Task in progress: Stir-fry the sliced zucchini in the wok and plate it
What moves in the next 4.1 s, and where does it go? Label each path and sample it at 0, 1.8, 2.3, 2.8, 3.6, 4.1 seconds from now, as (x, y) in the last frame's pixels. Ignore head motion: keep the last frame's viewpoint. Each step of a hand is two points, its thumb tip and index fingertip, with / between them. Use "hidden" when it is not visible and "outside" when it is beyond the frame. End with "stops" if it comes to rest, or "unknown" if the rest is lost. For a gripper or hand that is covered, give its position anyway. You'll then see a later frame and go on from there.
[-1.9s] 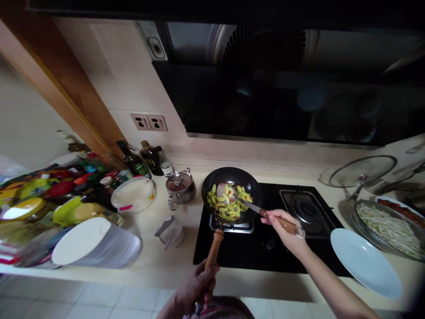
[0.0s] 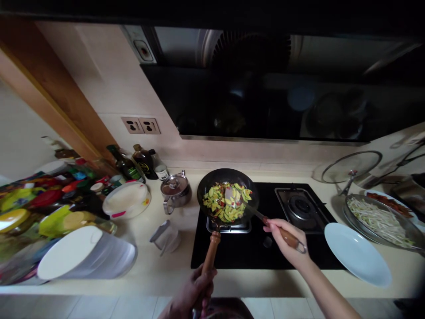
metal spatula with wooden handle: (260, 215) (260, 222) (262, 222) (264, 219) (272, 209) (264, 203)
clear water pitcher with white lid: (88, 254) (88, 254) (85, 264) (130, 248) (198, 224) (199, 221)
right hand: (270, 224)/(266, 222) (276, 237)/(272, 232) (275, 232)/(273, 227) (275, 232)/(272, 228) (288, 201)/(285, 205) (276, 193)/(275, 197)

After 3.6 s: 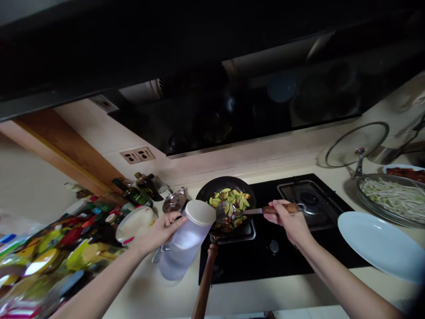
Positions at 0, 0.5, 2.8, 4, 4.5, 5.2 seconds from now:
metal spatula with wooden handle: (258, 211) (251, 206) (245, 222) (254, 235) (257, 230) (239, 229)
clear water pitcher with white lid: (186, 239) (186, 237) (110, 268) stops
sliced zucchini: (229, 206) (229, 206) (229, 206) (227, 208) (228, 207) (219, 211)
left hand: (189, 217)/(184, 226) (200, 205)/(188, 214) unknown
right hand: (271, 200)/(271, 204) (260, 193)/(262, 197) (274, 252)/(259, 238) (263, 264)/(268, 269) (264, 260)/(269, 265) (255, 265)/(255, 246)

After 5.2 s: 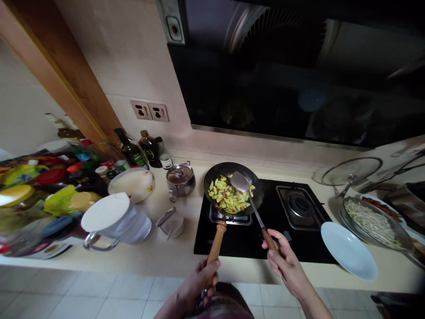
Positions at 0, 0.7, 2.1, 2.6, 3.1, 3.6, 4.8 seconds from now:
metal spatula with wooden handle: (256, 214) (265, 176) (262, 179) (252, 176) (252, 181) (250, 179) (253, 182)
sliced zucchini: (230, 194) (229, 194) (224, 189) (226, 186) (228, 186) (228, 191) (230, 189)
right hand: (272, 248)/(268, 232) (266, 166)/(266, 170) (266, 170)/(265, 172) (265, 162)/(264, 167) (254, 175)/(255, 175) (251, 182)/(248, 182) (259, 176)/(255, 178)

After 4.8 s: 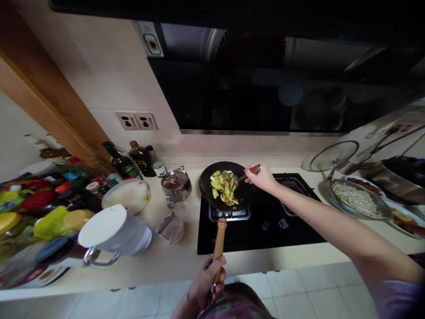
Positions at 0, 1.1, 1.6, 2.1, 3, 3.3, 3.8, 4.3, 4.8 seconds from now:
metal spatula with wooden handle: (244, 176) (256, 205) (258, 174) (262, 172) (248, 171) (249, 174) (246, 175) (240, 199) (241, 194)
sliced zucchini: (224, 186) (232, 195) (227, 188) (235, 187) (225, 183) (227, 184) (223, 183) (223, 195) (224, 197)
right hand: (249, 170)/(246, 173) (265, 221)/(256, 224) (254, 167)/(254, 173) (262, 166)/(259, 169) (247, 157)/(251, 163) (242, 166)/(247, 171) (256, 169)/(254, 172) (245, 210)/(240, 211) (244, 200)/(238, 204)

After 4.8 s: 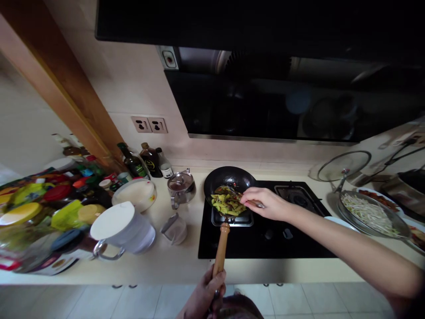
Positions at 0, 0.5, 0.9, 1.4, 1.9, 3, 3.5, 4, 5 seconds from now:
metal spatula with wooden handle: (244, 198) (248, 185) (246, 183) (250, 186) (250, 204) (240, 197) (244, 223) (253, 186) (251, 207)
sliced zucchini: (228, 201) (230, 192) (226, 190) (224, 190) (228, 198) (224, 191) (230, 198) (229, 190) (232, 198)
right hand: (247, 205)/(241, 209) (251, 181)/(247, 183) (250, 177)/(247, 179) (256, 188)/(254, 187) (268, 225)/(256, 226) (244, 201)/(239, 201) (254, 237)/(247, 240) (265, 180)/(260, 184) (262, 219)/(258, 216)

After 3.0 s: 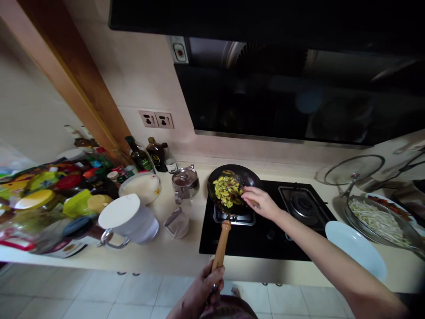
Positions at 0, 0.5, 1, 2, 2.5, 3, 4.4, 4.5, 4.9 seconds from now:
metal spatula with wooden handle: (244, 195) (247, 222) (257, 185) (254, 206) (269, 214) (266, 225) (264, 223) (264, 224) (267, 213)
sliced zucchini: (228, 189) (234, 196) (232, 188) (235, 196) stops
right hand: (248, 199)/(243, 199) (256, 236)/(250, 238) (270, 179)/(264, 183) (265, 219)/(261, 215) (287, 238)/(283, 232) (276, 259)/(272, 248) (271, 246)/(267, 252) (268, 245)/(266, 252) (272, 239)/(269, 245)

